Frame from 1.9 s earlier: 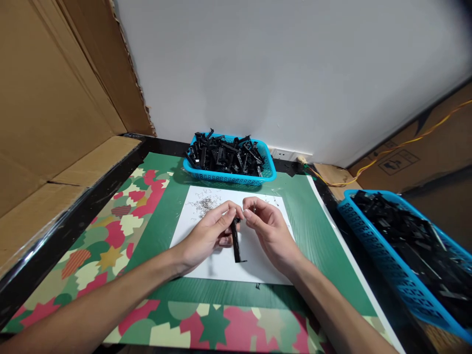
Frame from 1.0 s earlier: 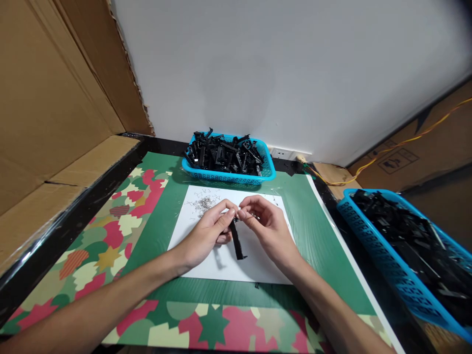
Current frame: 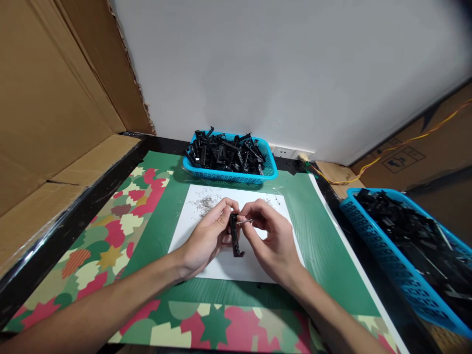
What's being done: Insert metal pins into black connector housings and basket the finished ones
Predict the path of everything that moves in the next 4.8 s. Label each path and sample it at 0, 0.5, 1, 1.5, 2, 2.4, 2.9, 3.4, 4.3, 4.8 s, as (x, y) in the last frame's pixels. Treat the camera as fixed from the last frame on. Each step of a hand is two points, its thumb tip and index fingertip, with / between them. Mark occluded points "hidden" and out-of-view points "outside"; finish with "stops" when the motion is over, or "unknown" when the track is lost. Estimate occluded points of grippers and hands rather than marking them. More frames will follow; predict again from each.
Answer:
black plastic connector housing: (235, 234) (240, 235) (237, 223) (242, 212) (239, 216) (238, 218) (237, 221) (235, 219) (208, 185) (231, 196)
thin metal rod tool: (244, 222) (243, 225) (252, 220) (249, 215) (248, 212) (247, 210) (247, 207) (244, 212) (245, 207) (249, 201)
slim metal pick tool: hidden hidden hidden hidden (222, 222) (224, 225) (223, 227) (222, 224) (201, 192) hidden
left hand: (235, 204)/(236, 216) (236, 204)/(237, 216) (227, 197)/(231, 207) (238, 214)/(238, 209) (235, 224)/(238, 223) (232, 224)/(235, 229) (231, 224)/(235, 230) (230, 222)/(234, 229) (216, 188)/(212, 184) (229, 203)/(232, 201)
right hand: (244, 219)/(242, 220) (244, 218)/(241, 221) (244, 217)/(238, 215) (251, 213)/(244, 216) (254, 213)/(242, 210) (242, 209)/(243, 215) (239, 210)/(240, 220) (241, 214)/(240, 227) (239, 212)/(236, 213) (245, 203)/(246, 211)

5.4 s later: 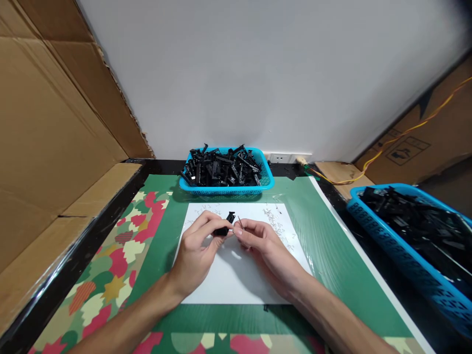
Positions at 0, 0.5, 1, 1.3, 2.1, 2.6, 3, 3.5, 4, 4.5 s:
black plastic connector housing: (226, 225) (223, 226) (227, 224) (233, 217) (238, 219) (238, 221) (239, 221) (244, 226) (242, 228) (242, 233)
thin metal rod tool: (240, 224) (241, 229) (245, 229) (249, 235) (251, 250) (247, 254) (249, 249) (251, 244) (245, 249) (244, 264)
left hand: (224, 230)/(233, 229) (228, 229)/(232, 231) (231, 231)/(235, 233) (230, 229)/(239, 220) (223, 236)/(232, 235) (222, 237)/(233, 237) (222, 233)/(229, 232) (238, 244)/(236, 230) (230, 238)/(233, 231) (228, 240)/(235, 237)
right hand: (233, 229)/(239, 239) (238, 230)/(234, 234) (243, 229)/(239, 234) (248, 232)/(242, 234) (248, 241)/(239, 242) (248, 243)/(235, 241) (253, 232)/(238, 226) (261, 229)/(246, 235) (254, 236)/(239, 238) (246, 248)/(234, 248)

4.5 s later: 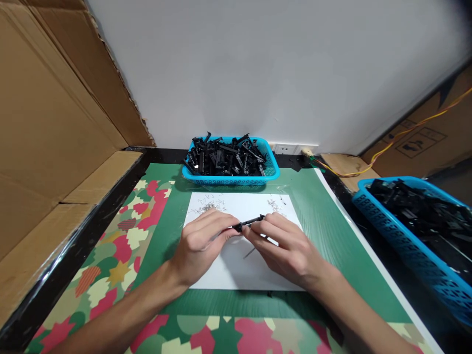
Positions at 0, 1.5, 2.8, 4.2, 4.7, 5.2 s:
thin metal rod tool: (251, 252) hidden hidden (247, 230) stops
left hand: (234, 229)/(242, 226) (237, 234)/(242, 237) stops
right hand: (253, 237)/(241, 237) (244, 217)/(252, 224) (246, 216)/(250, 222) (247, 232)/(241, 235) (255, 220)/(245, 220) (256, 211)/(251, 218)

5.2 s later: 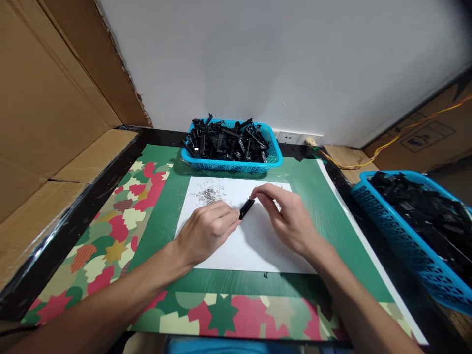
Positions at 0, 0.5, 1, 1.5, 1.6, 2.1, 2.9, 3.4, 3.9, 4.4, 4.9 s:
thin metal rod tool: (247, 214) (247, 214) (251, 218) (249, 206) (250, 204) (257, 193) (252, 201) (251, 199) (253, 196) (273, 188) (295, 179)
left hand: (236, 218)/(239, 222) (237, 219)/(239, 225) (235, 218)/(238, 225) (237, 218)/(238, 222) (237, 217)/(238, 221) (238, 217)/(237, 224) (235, 218)/(238, 222) (235, 217)/(237, 222) (237, 217)/(237, 223) (236, 216)/(242, 220) (235, 213)/(244, 204)
right hand: (258, 196)/(252, 203) (251, 217)/(244, 222) (251, 222)/(244, 225) (256, 208)/(243, 206) (260, 202)/(245, 200) (248, 200)/(248, 205) (247, 205)/(243, 214) (246, 204)/(244, 216) (247, 202)/(245, 210) (249, 205)/(250, 221) (284, 188)/(278, 180)

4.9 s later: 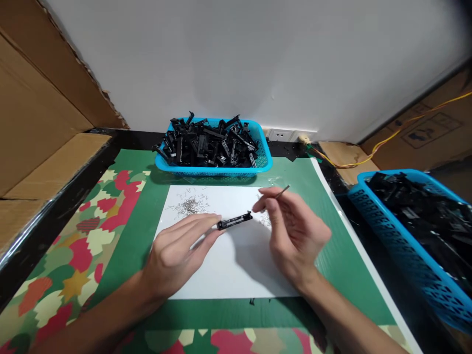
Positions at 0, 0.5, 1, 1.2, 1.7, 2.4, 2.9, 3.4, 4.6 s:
black plastic connector housing: (235, 220) (226, 218) (161, 191) (164, 194) (201, 205) (225, 266) (215, 230) (219, 222) (225, 223)
thin metal rod tool: (280, 193) (248, 197) (228, 200) (223, 203) (232, 210) (235, 245) (238, 231) (247, 217) (236, 222)
slim metal pick tool: (203, 237) (191, 212) (179, 187) hidden hidden hidden hidden hidden hidden
left hand: (215, 232)/(223, 223) (206, 224)/(207, 210) (173, 190)/(178, 187) (175, 191)/(180, 189) (200, 207)/(206, 209) (222, 237)/(215, 250) (217, 231)/(217, 236) (219, 231)/(219, 229) (222, 235)/(220, 233)
right hand: (268, 203)/(260, 194) (246, 226)/(239, 214) (220, 206)/(218, 205) (214, 212)/(213, 211) (226, 219)/(227, 221) (225, 241)/(222, 253) (227, 226)/(226, 234) (246, 217)/(238, 223) (240, 218)/(235, 227)

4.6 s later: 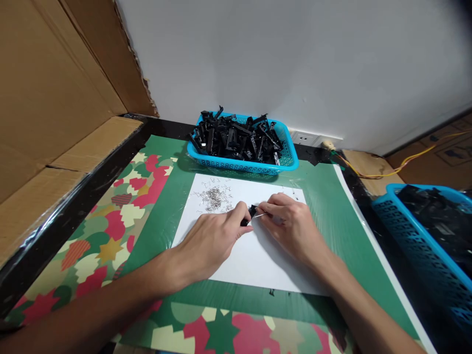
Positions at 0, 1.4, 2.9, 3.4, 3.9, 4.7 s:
black plastic connector housing: (249, 214) (253, 211) (304, 222) hidden hidden hidden
left hand: (248, 225)/(244, 223) (247, 223)/(255, 210) (249, 209)/(253, 196) (211, 177)/(213, 176) (259, 145)/(257, 149) unknown
right hand: (264, 212)/(258, 220) (265, 196)/(265, 202) (343, 231)/(332, 234) unknown

